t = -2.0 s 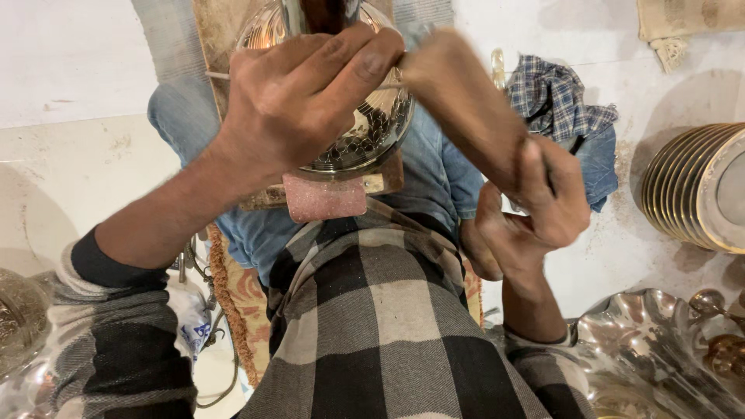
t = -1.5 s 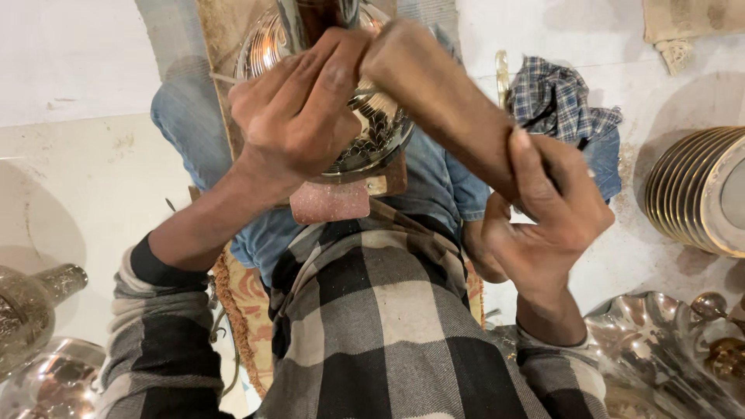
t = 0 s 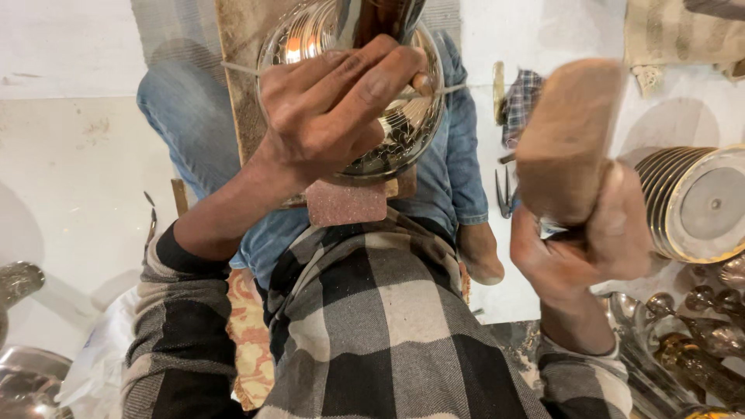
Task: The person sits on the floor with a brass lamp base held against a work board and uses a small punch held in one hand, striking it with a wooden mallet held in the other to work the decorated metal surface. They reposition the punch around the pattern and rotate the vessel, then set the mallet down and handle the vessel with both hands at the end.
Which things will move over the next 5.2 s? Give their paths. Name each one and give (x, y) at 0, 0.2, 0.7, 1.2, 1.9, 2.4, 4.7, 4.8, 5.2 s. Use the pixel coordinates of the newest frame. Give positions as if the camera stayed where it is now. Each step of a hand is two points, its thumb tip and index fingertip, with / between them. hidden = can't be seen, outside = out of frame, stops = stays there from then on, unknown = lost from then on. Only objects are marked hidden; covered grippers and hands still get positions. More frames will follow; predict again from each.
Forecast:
engraved brass lamp base: (363, 47) (363, 47) (363, 47) (363, 47) (363, 47) (363, 47) (363, 47) (380, 42) (344, 54)
flat wooden mallet: (565, 145) (565, 158) (525, 154) (563, 157) (593, 151) (567, 191) (518, 181) (510, 182) (503, 81)
small metal punch: (417, 81) (426, 80) (433, 93) (407, 90) (427, 101) (424, 114) hidden outside outside
left hand: (375, 66)/(410, 54) (376, 65)/(416, 57) (400, 70)/(425, 64) (375, 73)/(406, 68) (387, 58)/(428, 67) (393, 82)/(424, 84) unknown
right hand: (543, 195)/(584, 154) (535, 194)/(578, 166) (509, 213)/(548, 166) (573, 187)/(588, 162) (549, 203)/(585, 176) (578, 188)/(598, 182) (448, 221)/(462, 184) (442, 217)/(452, 180) (454, 139)/(438, 94)

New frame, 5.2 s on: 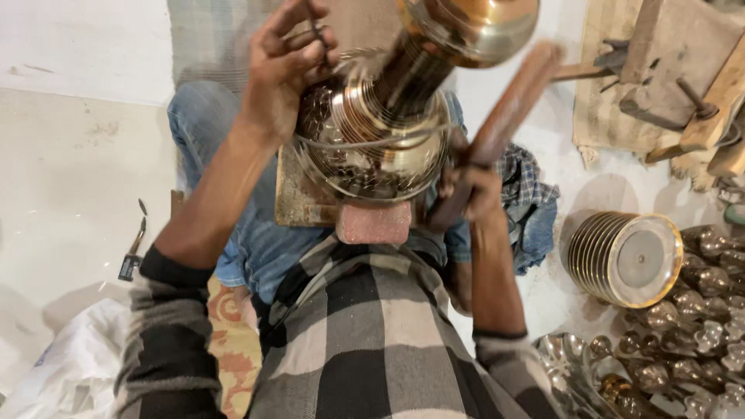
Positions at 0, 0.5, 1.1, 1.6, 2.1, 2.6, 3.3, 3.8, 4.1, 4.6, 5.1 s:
engraved brass lamp base: (398, 93) (419, 99) (420, 88) stops
flat wooden mallet: (497, 134) (482, 121) (532, 229) (484, 167) (604, 194) (574, 169) (574, 182) (510, 148) (504, 147) (536, 193) (582, 169)
small metal punch: (317, 29) (300, 59) (457, 95) (485, 125) (485, 133) (471, 129) (477, 137) (472, 141) (470, 143) (466, 147) (455, 126)
left hand: (327, 50)/(329, 7) (307, 81)/(301, 46) (437, 98)/(458, 82) (455, 118)/(480, 111) (468, 131)/(479, 119) (446, 125)/(460, 115) (452, 121)/(470, 119) (440, 121)/(452, 115) (444, 121)/(454, 115) (442, 117)/(466, 123) (417, 103)/(448, 105)
right hand: (456, 174)/(443, 137) (461, 142)/(445, 119) (451, 207)/(465, 194) (459, 221)/(480, 191) (517, 220)/(544, 199) (525, 220)/(564, 185) (508, 215)/(538, 199) (539, 224)/(573, 197) (530, 219)/(572, 187) (538, 213)/(566, 198) (563, 204)/(591, 171)

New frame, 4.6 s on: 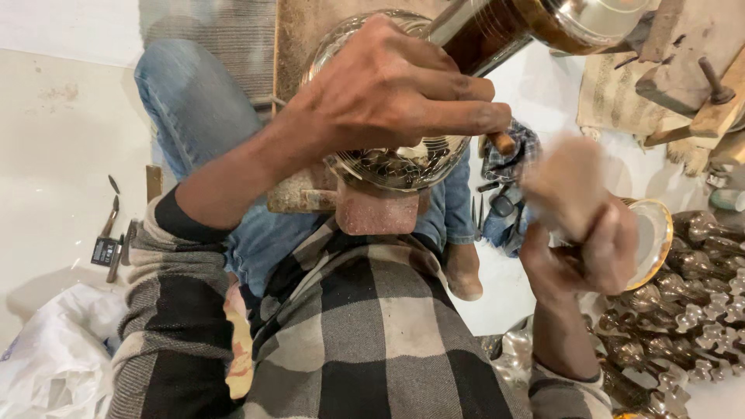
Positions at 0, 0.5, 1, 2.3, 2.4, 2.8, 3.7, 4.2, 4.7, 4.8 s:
flat wooden mallet: (570, 192) (637, 172) (637, 159) (552, 171) (555, 182) (459, 246) (475, 256) (491, 266) stops
small metal punch: (497, 139) (488, 113) (499, 123) (429, 66) outside (163, 136) (278, 137) (267, 153) (312, 89) hidden
flat brass-coloured scraper strip: (494, 131) (494, 131) (494, 131) (494, 131) (494, 131) (494, 131) (494, 131) (504, 128) (513, 129) (485, 132)
grey holding cord: (277, 101) (277, 101) (277, 101) (277, 101) (277, 101) (277, 101) (379, 156) (387, 213) (378, 212) (378, 212)
left hand: (470, 102)/(501, 111) (442, 83)/(484, 89) (459, 76)/(492, 100) (400, 31)/(428, 29) outside (157, 124)/(167, 115) (313, 164)/(297, 150) (287, 162)/(292, 143) (365, 111)/(324, 25) (411, 105)/outside
right hand: (561, 210)/(601, 199) (594, 203)/(641, 173) (557, 218)/(584, 207) (570, 209)/(610, 177) (512, 218)/(534, 202) (448, 278)/(461, 269) (463, 191)/(460, 190) (497, 121)/(510, 115) (519, 121)/(511, 110) (501, 131)/(502, 108)

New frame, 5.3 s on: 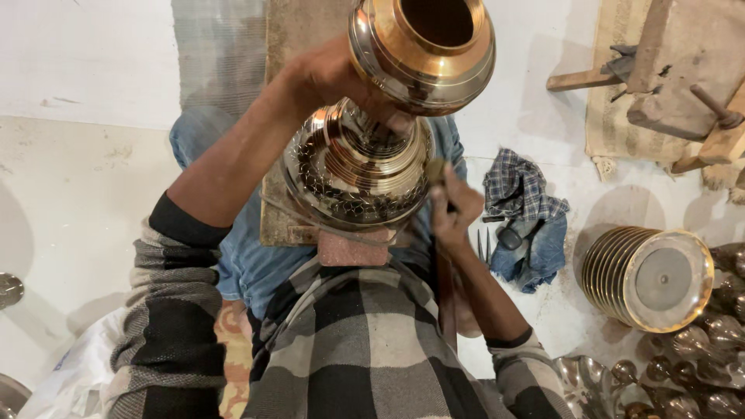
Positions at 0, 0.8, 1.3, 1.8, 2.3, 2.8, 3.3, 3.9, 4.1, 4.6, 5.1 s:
flat brass-coloured scraper strip: (435, 175) (423, 190) (439, 172) (441, 168) (434, 170) (428, 181) (440, 151) (434, 193) (418, 214) (356, 224) (424, 197)
left hand: (405, 135)/(435, 78) (431, 124)/(426, 35) (423, 121)/(425, 35) (428, 123)/(424, 32) (431, 121)/(434, 45) (411, 130)/(443, 79) (439, 126)/(435, 41) (425, 131)/(431, 51) (427, 132)/(434, 57) (420, 140)/(444, 59) (439, 114)/(432, 37)
right hand: (430, 190)/(423, 176) (429, 181)/(408, 178) (433, 158)/(442, 125) (427, 196)/(446, 167) (427, 196)/(410, 184) (422, 192)/(401, 194) (430, 176)/(416, 169) (432, 176)/(415, 176) (437, 203)/(414, 198) (379, 207)/(362, 200) (413, 200)/(402, 197)

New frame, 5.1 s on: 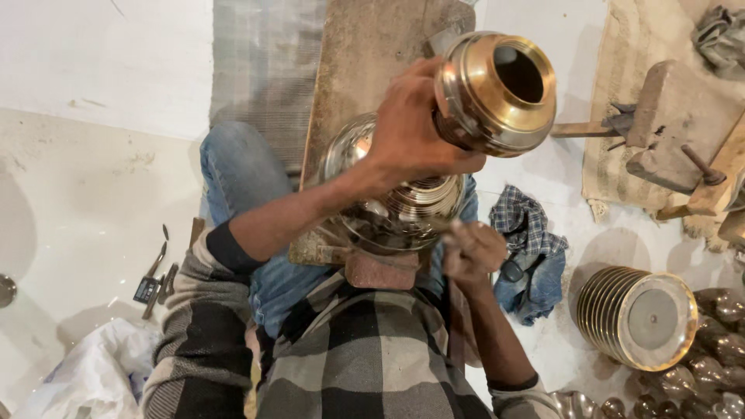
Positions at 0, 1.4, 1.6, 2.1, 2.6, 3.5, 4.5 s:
flat brass-coloured scraper strip: (442, 227) (429, 219) (408, 246) (397, 243) (426, 227) (368, 244) (422, 179)
left hand: (485, 155)/(484, 87) (449, 159)/(475, 117) (478, 150)/(478, 93) (476, 150)/(479, 83) (460, 157)/(489, 98) (478, 144)/(482, 77) (474, 148)/(493, 54)
right hand: (444, 230)/(437, 227) (438, 227)/(442, 214) (427, 222)/(430, 214) (440, 219)/(424, 210) (452, 230)/(441, 216) (395, 243)/(397, 213) (452, 172)/(441, 163)

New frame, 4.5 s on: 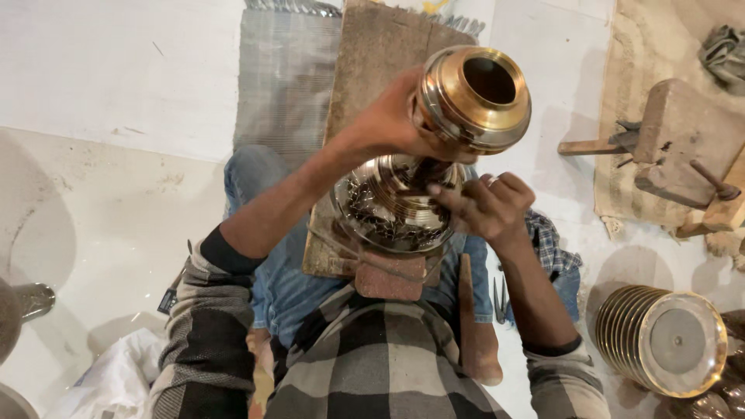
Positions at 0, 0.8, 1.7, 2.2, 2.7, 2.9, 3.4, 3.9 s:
engraved brass lamp base: (425, 165) (420, 170) (422, 169) (414, 171) (414, 171) (408, 171) (409, 164) (433, 160)
flat brass-coloured scraper strip: (426, 192) (448, 174) (444, 176) (429, 187) (408, 201) (405, 198) (398, 199) (408, 205)
left hand: (471, 161)/(487, 76) (471, 165)/(480, 92) (470, 160)/(478, 107) (469, 156)/(472, 90) (466, 159)/(463, 76) (445, 167)/(466, 111) (444, 159)/(474, 105) (436, 166)/(439, 119)
right hand: (455, 186)/(443, 177) (448, 176)/(441, 176) (438, 180)/(433, 180) (434, 182)/(431, 176) (433, 194)/(426, 183) (427, 191)/(417, 185) (426, 194)/(417, 181) (446, 201)/(433, 197)

